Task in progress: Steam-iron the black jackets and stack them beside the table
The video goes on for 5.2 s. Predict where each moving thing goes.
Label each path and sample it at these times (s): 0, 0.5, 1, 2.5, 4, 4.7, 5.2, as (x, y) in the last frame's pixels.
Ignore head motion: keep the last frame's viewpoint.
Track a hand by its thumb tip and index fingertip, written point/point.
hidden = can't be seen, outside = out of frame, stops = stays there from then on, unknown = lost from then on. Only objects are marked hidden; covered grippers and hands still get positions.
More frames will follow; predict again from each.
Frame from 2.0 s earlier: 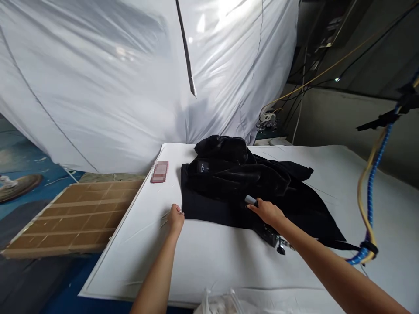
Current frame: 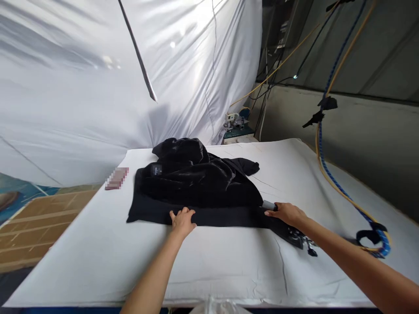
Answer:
black jacket: (193, 188) (204, 190) (203, 183) (221, 165) (208, 178) (210, 174) (209, 174)
steam iron: (285, 225) (283, 213) (282, 202) (282, 202) (239, 222) (198, 211) (178, 206)
left hand: (194, 223)/(195, 213) (193, 223)/(195, 211) (153, 210)/(160, 207) (160, 169)/(163, 167) (191, 203)/(196, 193) (151, 191)/(153, 188) (147, 189)/(151, 187)

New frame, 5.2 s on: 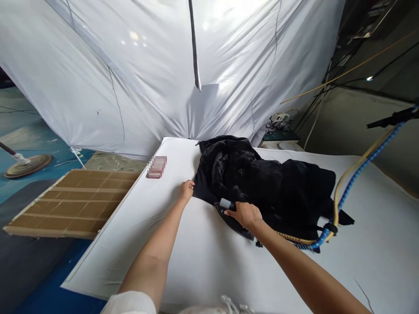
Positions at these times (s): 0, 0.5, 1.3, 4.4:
black jacket: (262, 185) (262, 185) (266, 190) (236, 176)
steam iron: (236, 219) (210, 203) (343, 268) (380, 249)
left hand: (189, 187)/(194, 185) (179, 184)/(184, 179) (211, 202)/(219, 204) (213, 198)/(216, 179)
right hand: (225, 210)/(236, 212) (198, 194)/(209, 198) (315, 242)/(327, 250) (277, 178)/(284, 167)

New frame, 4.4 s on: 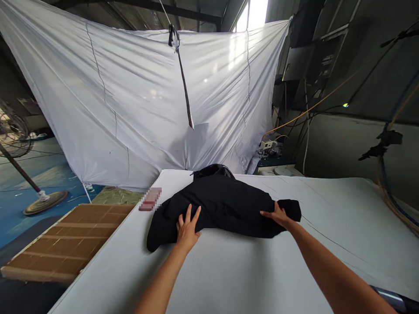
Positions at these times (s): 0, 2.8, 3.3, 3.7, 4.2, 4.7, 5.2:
black jacket: (219, 205) (220, 218) (250, 248) (238, 243) (236, 229) (234, 236) (234, 238)
left hand: (196, 231)/(199, 209) (177, 196)/(178, 192) (194, 251)/(201, 245) unknown
right hand: (263, 206)/(270, 194) (238, 171)/(239, 173) (331, 208)/(323, 203) (269, 190)/(269, 187) (271, 178)/(273, 177) (273, 205)/(283, 201) (281, 198)/(282, 196)

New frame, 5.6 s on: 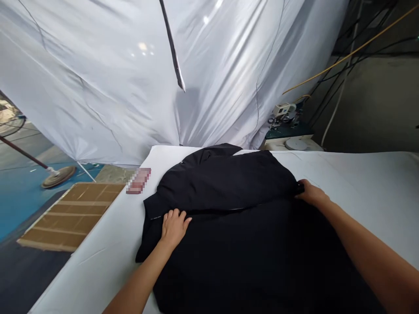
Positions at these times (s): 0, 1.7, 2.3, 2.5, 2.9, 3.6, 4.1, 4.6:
black jacket: (232, 227) (237, 231) (233, 230) (235, 232) (228, 238) (231, 246) (230, 244) (227, 247)
left hand: (189, 217)/(186, 214) (205, 230)/(210, 220) (174, 203)/(180, 200) (169, 203)/(176, 203) (196, 229)/(194, 213) (239, 245)/(236, 225) stops
right hand: (295, 194)/(298, 183) (302, 172)/(308, 171) (301, 173)/(302, 171) (303, 172)/(306, 172) (290, 207)/(294, 195) outside (368, 251)/(355, 242) (385, 286)/(367, 273)

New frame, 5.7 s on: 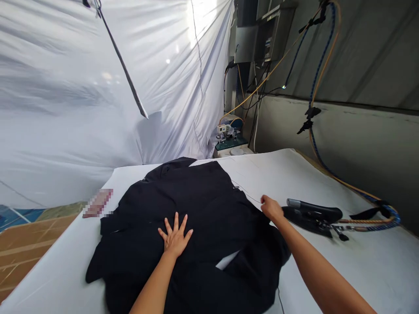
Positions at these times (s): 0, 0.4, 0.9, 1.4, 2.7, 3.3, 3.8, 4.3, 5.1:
black jacket: (190, 231) (190, 230) (193, 224) (192, 221) (195, 231) (194, 228) (193, 228) (189, 225) (181, 224)
steam iron: (313, 218) (313, 218) (313, 218) (313, 218) hidden (232, 189) (221, 194) (195, 201) (166, 220)
left hand: (189, 229)/(186, 216) (184, 228)/(179, 216) (167, 211)/(170, 204) (173, 206)/(167, 197) (193, 223)/(185, 205) (189, 219)/(181, 203) (154, 230)/(146, 219) (112, 229)/(107, 229) (104, 247)/(100, 246)
right hand: (262, 207)/(259, 205) (223, 207)/(224, 194) (217, 188)/(216, 183) (216, 185)/(218, 178) unknown

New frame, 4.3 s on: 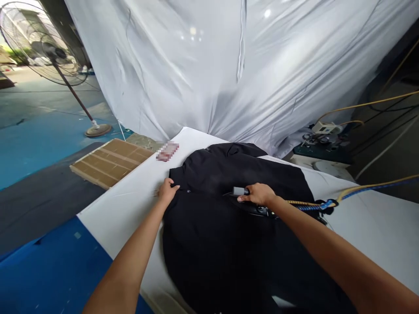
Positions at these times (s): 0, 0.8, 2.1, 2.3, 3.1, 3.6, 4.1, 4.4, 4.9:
black jacket: (242, 227) (237, 223) (229, 197) (228, 206) (235, 217) (240, 235) (236, 242) (253, 245) (249, 253)
steam iron: (250, 202) (215, 202) (202, 170) (217, 163) (303, 188) (276, 197) (329, 302) (359, 282) (290, 229)
left hand: (176, 185)/(173, 182) (168, 196)/(165, 192) (169, 177)/(164, 177) (170, 175)/(168, 170) (185, 176)/(181, 167) (193, 200)/(190, 188) (194, 201)/(188, 190) (179, 209)/(167, 200) (172, 227)/(165, 222)
right hand: (238, 197)/(248, 196) (198, 204)/(210, 197) (186, 161)/(197, 162) (201, 157)/(212, 158) (284, 168)/(298, 178) (261, 191)/(271, 191) (329, 311)/(326, 291) (347, 282)/(360, 283) (277, 231)/(286, 229)

